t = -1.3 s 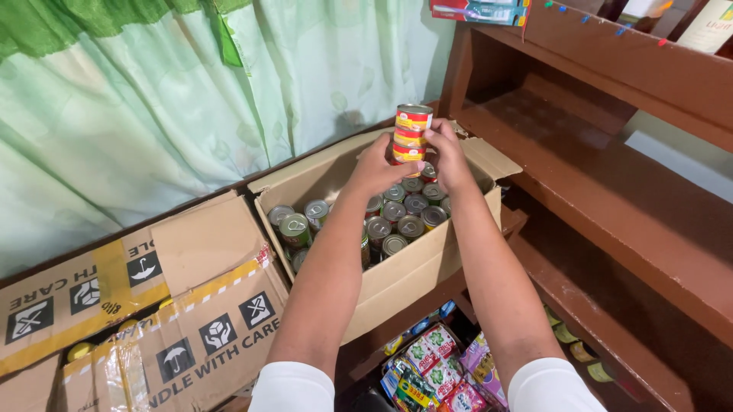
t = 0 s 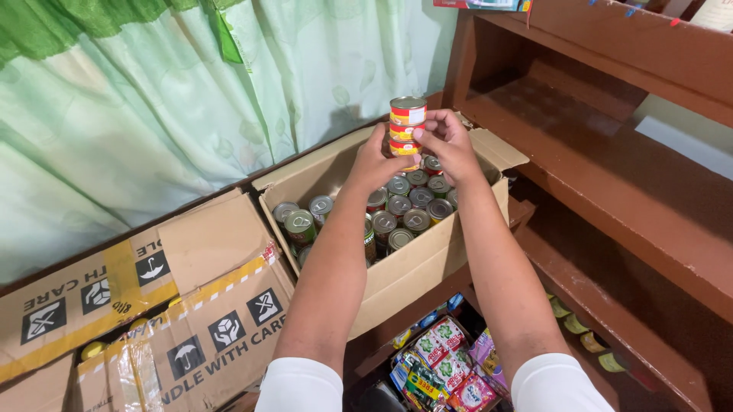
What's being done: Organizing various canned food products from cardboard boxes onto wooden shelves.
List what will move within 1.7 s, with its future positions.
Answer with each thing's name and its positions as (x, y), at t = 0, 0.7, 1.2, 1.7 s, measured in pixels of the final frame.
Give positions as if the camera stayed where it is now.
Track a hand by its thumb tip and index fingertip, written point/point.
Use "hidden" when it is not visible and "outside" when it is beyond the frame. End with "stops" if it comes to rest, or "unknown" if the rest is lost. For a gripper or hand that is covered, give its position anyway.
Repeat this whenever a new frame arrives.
right hand: (417, 130)/(422, 117) (428, 120)/(416, 123) stops

